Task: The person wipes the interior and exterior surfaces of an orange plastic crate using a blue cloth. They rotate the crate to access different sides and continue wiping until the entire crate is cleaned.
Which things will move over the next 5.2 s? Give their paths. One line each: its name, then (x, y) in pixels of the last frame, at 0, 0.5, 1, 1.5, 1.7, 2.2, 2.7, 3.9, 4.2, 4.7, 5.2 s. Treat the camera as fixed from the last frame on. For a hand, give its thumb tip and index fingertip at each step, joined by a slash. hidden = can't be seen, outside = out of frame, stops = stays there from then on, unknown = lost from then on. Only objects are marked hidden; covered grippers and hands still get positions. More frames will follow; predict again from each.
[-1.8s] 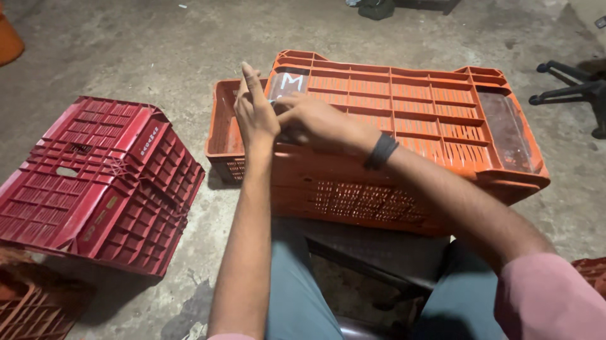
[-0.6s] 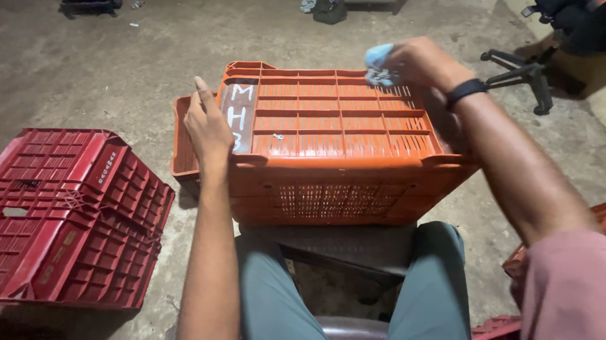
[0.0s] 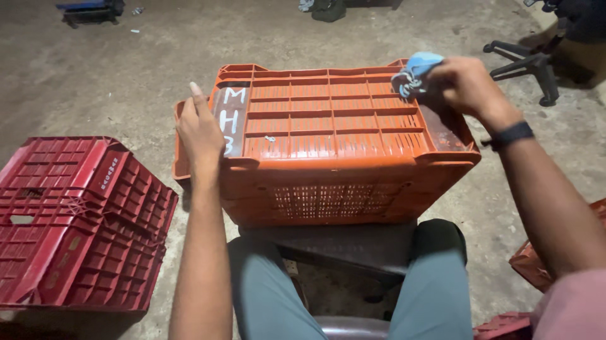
blue cloth: (415, 76) (463, 108) (431, 98) (433, 108) (450, 134) (429, 80) (458, 131) (326, 156) (264, 163) (265, 131) (223, 88)
left hand: (193, 86)/(206, 99) (264, 94)/(241, 81) (347, 119)/(329, 100) (341, 119)/(328, 101) (340, 119)/(328, 101) (338, 119)/(328, 103) (339, 118)/(328, 101) (222, 94)/(222, 102) (220, 98)/(215, 92) (222, 97)/(219, 90) (198, 96)/(205, 86)
right hand: (446, 90)/(429, 82) (472, 125)/(483, 90) (441, 115)/(435, 108) (440, 129)/(438, 120) (464, 155)/(458, 149) (439, 87)/(434, 82) (472, 152)/(472, 139) (319, 172)/(325, 154) (277, 186)/(261, 163) (278, 159)/(267, 138) (230, 93)/(225, 92)

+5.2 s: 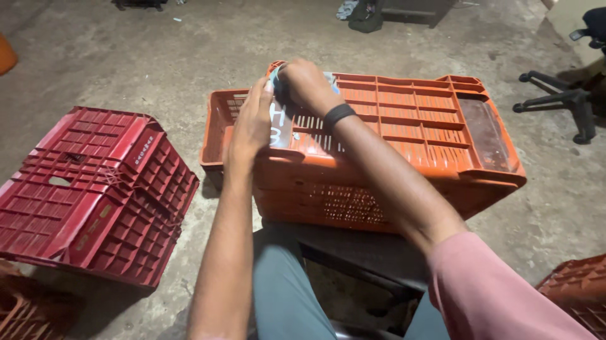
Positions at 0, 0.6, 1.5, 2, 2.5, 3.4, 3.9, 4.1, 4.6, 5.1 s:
large orange plastic crate marked MHB: (383, 144) (386, 146) (374, 145) (378, 146) (374, 146) (361, 144) (376, 132) (395, 122) (405, 142) (407, 130)
blue cloth: (281, 80) (289, 107) (480, 142) (406, 166) (547, 185) hidden hidden (548, 138) (477, 98) (406, 138)
left hand: (264, 84)/(268, 76) (260, 83)/(262, 76) (265, 84)/(271, 85) (269, 83)/(274, 86) (267, 84)/(272, 87) (262, 190)/(251, 184) (251, 179)/(266, 165) (316, 192)/(309, 180) (396, 227)/(390, 217) (375, 195)/(377, 189)
right hand: (287, 86)/(283, 84) (316, 125)/(292, 118) (489, 171)/(484, 156) (418, 193)/(407, 179) (557, 205)/(549, 184) (489, 96)/(476, 98) (532, 97)/(512, 112) (604, 49)/(565, 76) (473, 72)/(461, 91) (394, 176)/(395, 153)

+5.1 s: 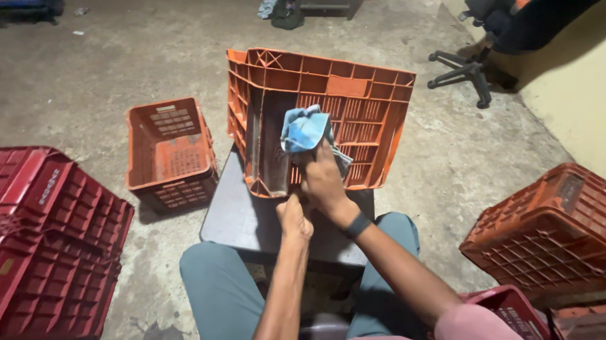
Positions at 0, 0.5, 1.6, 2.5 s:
large orange plastic crate marked MHB: (317, 121) (321, 111) stops
blue cloth: (306, 130) (291, 126) (254, 112) (260, 171)
left hand: (301, 188)/(301, 182) (300, 178)/(304, 177) (282, 169)/(291, 163) (285, 170)/(291, 167)
right hand: (303, 168)/(298, 147) (299, 140)/(294, 132) (256, 138)/(254, 131) (275, 190)/(264, 180)

